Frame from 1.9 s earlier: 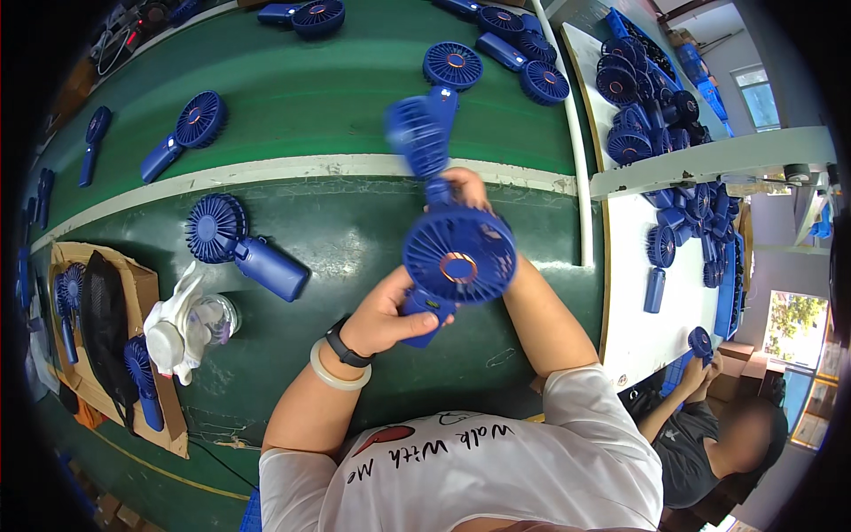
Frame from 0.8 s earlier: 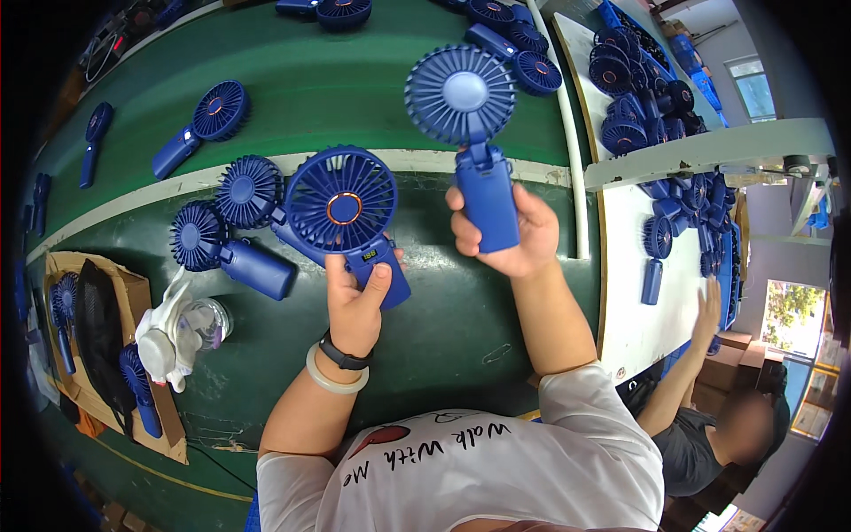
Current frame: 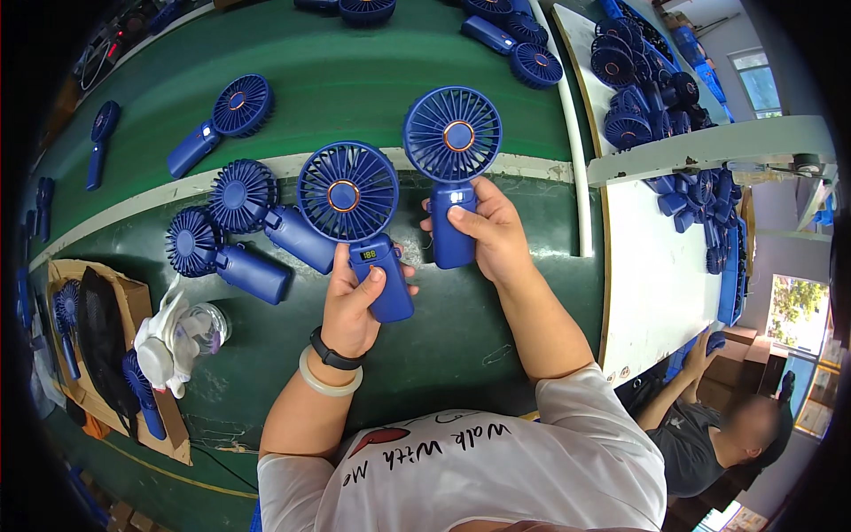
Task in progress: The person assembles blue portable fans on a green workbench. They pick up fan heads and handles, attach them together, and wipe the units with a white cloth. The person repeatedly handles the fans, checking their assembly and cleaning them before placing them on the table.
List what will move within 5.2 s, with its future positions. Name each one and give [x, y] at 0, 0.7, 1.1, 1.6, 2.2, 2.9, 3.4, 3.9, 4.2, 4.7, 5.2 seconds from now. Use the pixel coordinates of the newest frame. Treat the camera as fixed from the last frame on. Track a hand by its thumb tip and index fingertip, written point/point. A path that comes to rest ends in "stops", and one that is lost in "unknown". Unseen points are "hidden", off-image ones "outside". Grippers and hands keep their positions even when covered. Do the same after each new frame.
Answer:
blue handheld fan: [356, 223] [362, 231] [369, 233] [359, 240] [449, 205] [452, 216] [656, 284] [678, 297] stops
blue handheld fan: [453, 170] [442, 173] [443, 175] [394, 201] [393, 200] [401, 211] [643, 286] [659, 278] stops
blue handheld fan: [222, 255] [222, 255] [222, 255] [222, 255] [222, 255] [222, 255] [222, 255] [222, 255] [222, 255] [202, 244] [176, 373]
clear bottle with white glove on top: [179, 342] [179, 342] [179, 342] [179, 342] [179, 342] [179, 342] [179, 342] [175, 331] [332, 363] [453, 326] [412, 319]
left hand: [378, 267]/[377, 236] [367, 265]/[380, 238] [376, 266]/[380, 226] [362, 268]/[386, 224] [438, 303]/[404, 230] [421, 278]/[417, 276] [491, 379]/[480, 367] [200, 328]/[145, 343] [350, 368]/[308, 334] [255, 271]/[241, 252] [288, 385]/[230, 304]
right hand: [450, 209]/[443, 178] [440, 209]/[432, 184] [441, 210]/[435, 186] [423, 241]/[405, 214] [460, 245]/[411, 215] [462, 243]/[416, 230] [630, 305]/[640, 289] [546, 266]/[560, 244] [359, 397]/[330, 317] [434, 372]/[431, 300] [402, 362]/[395, 299]

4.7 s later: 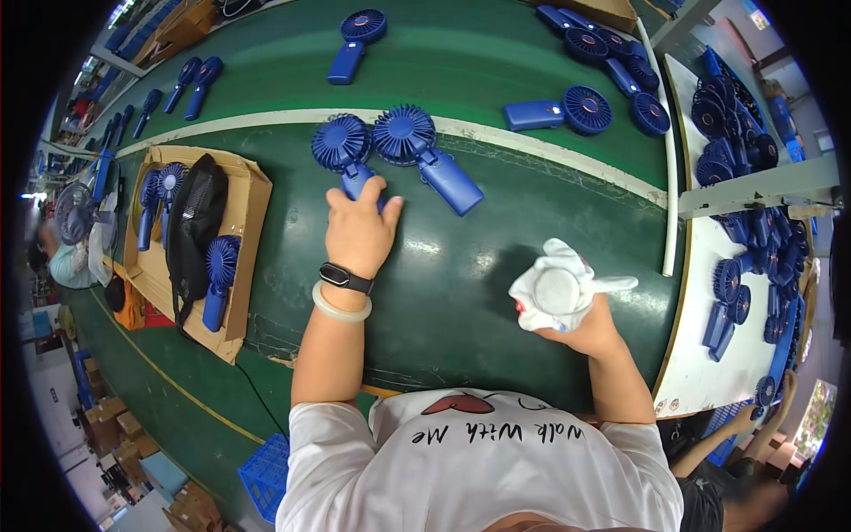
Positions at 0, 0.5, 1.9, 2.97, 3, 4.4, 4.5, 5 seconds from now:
blue handheld fan: [424, 156] [424, 156] [424, 156] [443, 170] [442, 169] [403, 169] [389, 171] [336, 208]
blue handheld fan: [351, 161] [324, 219] [377, 179] [314, 223] stops
clear bottle with white glove on top: [556, 290] [534, 263] [494, 249] [546, 262] [540, 258] [505, 230] [504, 220] [391, 198]
left hand: [388, 202]/[381, 182] [422, 272]/[389, 195] [359, 224]/[399, 180] [446, 228]/[433, 185] [455, 233]/[435, 189] [393, 238]/[414, 196] [379, 248]/[400, 197] [337, 302]/[360, 228]
right hand: [528, 328]/[544, 262] [513, 300]/[523, 243] [480, 281]/[483, 237] [524, 292]/[535, 244] [518, 289]/[529, 242] [484, 255]/[495, 220] [481, 247]/[493, 212] [318, 218]/[310, 186]

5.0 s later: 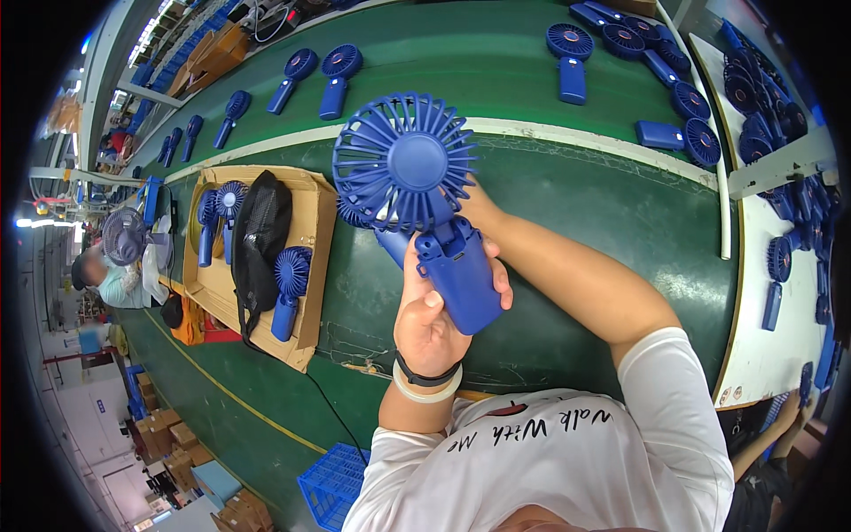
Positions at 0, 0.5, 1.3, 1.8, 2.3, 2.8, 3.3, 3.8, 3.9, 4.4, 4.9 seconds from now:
blue handheld fan: [423, 206] [461, 189] [563, 165] [561, 164] [564, 162] [560, 162] [547, 155] [546, 156] [546, 157] [569, 179] [564, 178]
clear bottle with white glove on top: [470, 196] [374, 191] [388, 193] stops
blue handheld fan: [683, 140] [683, 140] [684, 139] [659, 164] [662, 155] [630, 132] [630, 130] [624, 129] [623, 137] [608, 141] [607, 136]
left hand: [433, 295]/[448, 225] [479, 289]/[471, 206] [585, 194]/[577, 171] [577, 192]/[569, 166] [578, 188]/[573, 166] [577, 185]/[570, 166] [568, 184]/[562, 161] [564, 182]/[559, 160] [563, 182]/[559, 161] [581, 194]/[584, 172] [576, 196]/[579, 172]
right hand: [399, 220]/[388, 190] [426, 244]/[410, 213] [663, 148]/[651, 122] [667, 225]/[653, 208] [669, 188]/[680, 174] [659, 161]/[620, 141] [651, 157]/[615, 152] [655, 155]/[611, 151] [650, 157]/[606, 153] [621, 161]/[599, 166] [608, 178]/[612, 170]

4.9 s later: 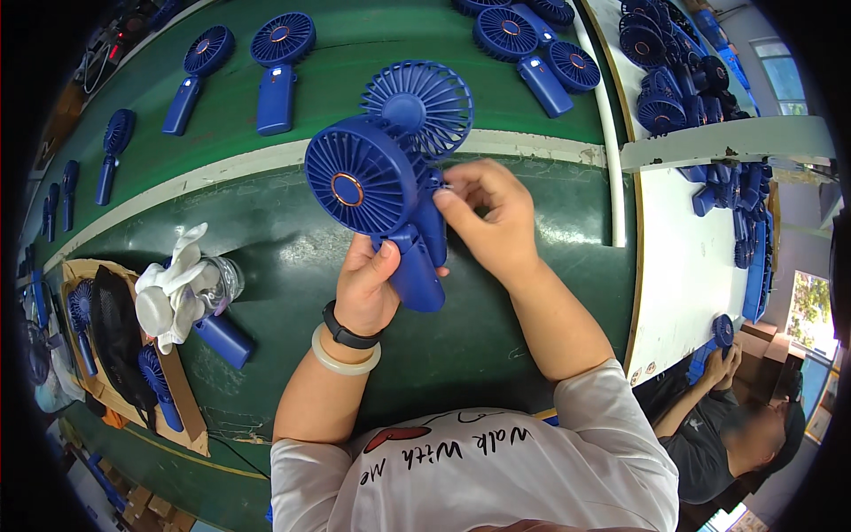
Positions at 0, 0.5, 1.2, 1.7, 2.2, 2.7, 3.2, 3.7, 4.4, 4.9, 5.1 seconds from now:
blue handheld fan: [376, 210] [377, 214] [380, 217] [373, 211] [351, 208] [356, 211] [395, 218] [405, 218] stops
blue handheld fan: [422, 149] [435, 160] [448, 170] [427, 153] [409, 157] [417, 160] [467, 189] [471, 184] [464, 184] [478, 196] [479, 200]
blue handheld fan: [520, 55] [520, 55] [520, 55] [520, 55] [523, 57] [568, 124] [541, 293] stops
left hand: [390, 240]/[398, 194] [374, 246]/[416, 199] [369, 257]/[412, 206] [385, 247]/[395, 197] [330, 236]/[397, 199] [331, 240]/[401, 204] [364, 241]/[431, 219] [386, 244]/[430, 215] [387, 236]/[425, 212] [369, 235]/[427, 229] [368, 239]/[428, 231]
right hand: [439, 194]/[445, 180] [458, 177]/[449, 193] [463, 217]/[467, 195] [448, 202]/[449, 189] [544, 102]/[565, 91] [607, 194]/[599, 170] [553, 267]/[554, 244] [479, 233]/[487, 216] [475, 221]/[473, 205] [490, 248]/[468, 230] [492, 256]/[471, 240]

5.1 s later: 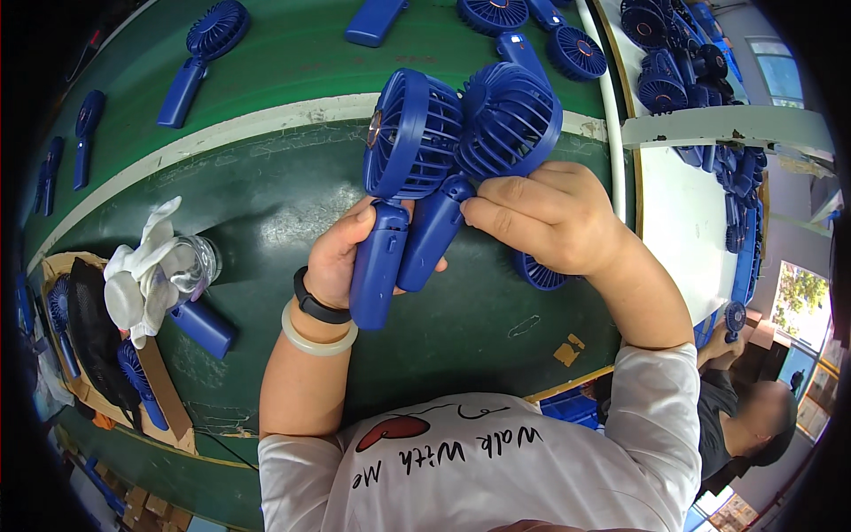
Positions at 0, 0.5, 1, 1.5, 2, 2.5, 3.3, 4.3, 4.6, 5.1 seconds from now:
blue handheld fan: [399, 186] [397, 184] [398, 183] [404, 187] [405, 188] [391, 181] [379, 178] [343, 176] [350, 178] [356, 180]
blue handheld fan: [484, 165] [480, 162] [481, 160] [484, 152] [482, 152] [465, 147] [454, 139] [424, 109] [426, 111] [440, 119]
left hand: [360, 208]/[425, 199] [358, 201]/[423, 204] [362, 207]/[427, 194] [382, 223]/[423, 176] [393, 220]/[424, 178] [366, 206]/[413, 178] [351, 208]/[415, 181] [331, 203]/[387, 192] [341, 210]/[401, 160] [344, 207]/[396, 177]
right hand: [498, 226]/[476, 207] [484, 230]/[479, 217] [482, 216]/[495, 202] [493, 209]/[496, 188] [487, 205]/[488, 186] [476, 189]/[475, 169] [470, 178]/[475, 169] [429, 210]/[434, 145] [437, 208]/[432, 144] [432, 219]/[439, 154]

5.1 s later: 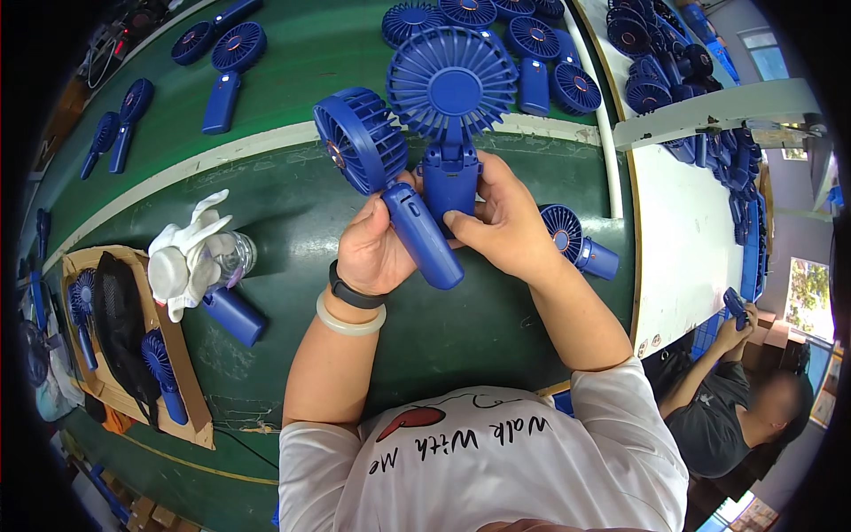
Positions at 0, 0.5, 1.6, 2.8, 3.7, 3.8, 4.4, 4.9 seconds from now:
blue handheld fan: [383, 180] [387, 182] [199, 380] [203, 340] [219, 347] [213, 355] stops
blue handheld fan: [451, 129] [519, 155] [371, 189] [311, 279] [301, 296] [304, 298] [203, 399] [225, 386]
blue handheld fan: [233, 69] [233, 69] [233, 69] [233, 69] [233, 69] [233, 69] [362, 32] [295, 77]
left hand: [375, 199]/[417, 177] [363, 211]/[419, 193] [241, 411]/[215, 360] [228, 360]/[213, 330] [237, 376]/[211, 364] [229, 385]/[198, 378] [230, 411]/[212, 392] [249, 405]/[234, 387]
right hand: [448, 214]/[451, 159] [522, 219]/[515, 170] [424, 235]/[370, 201] [336, 348]/[318, 292] [335, 372]/[309, 309] [338, 372]/[309, 306] [383, 73]/[404, 42] [380, 94]/[357, 82]

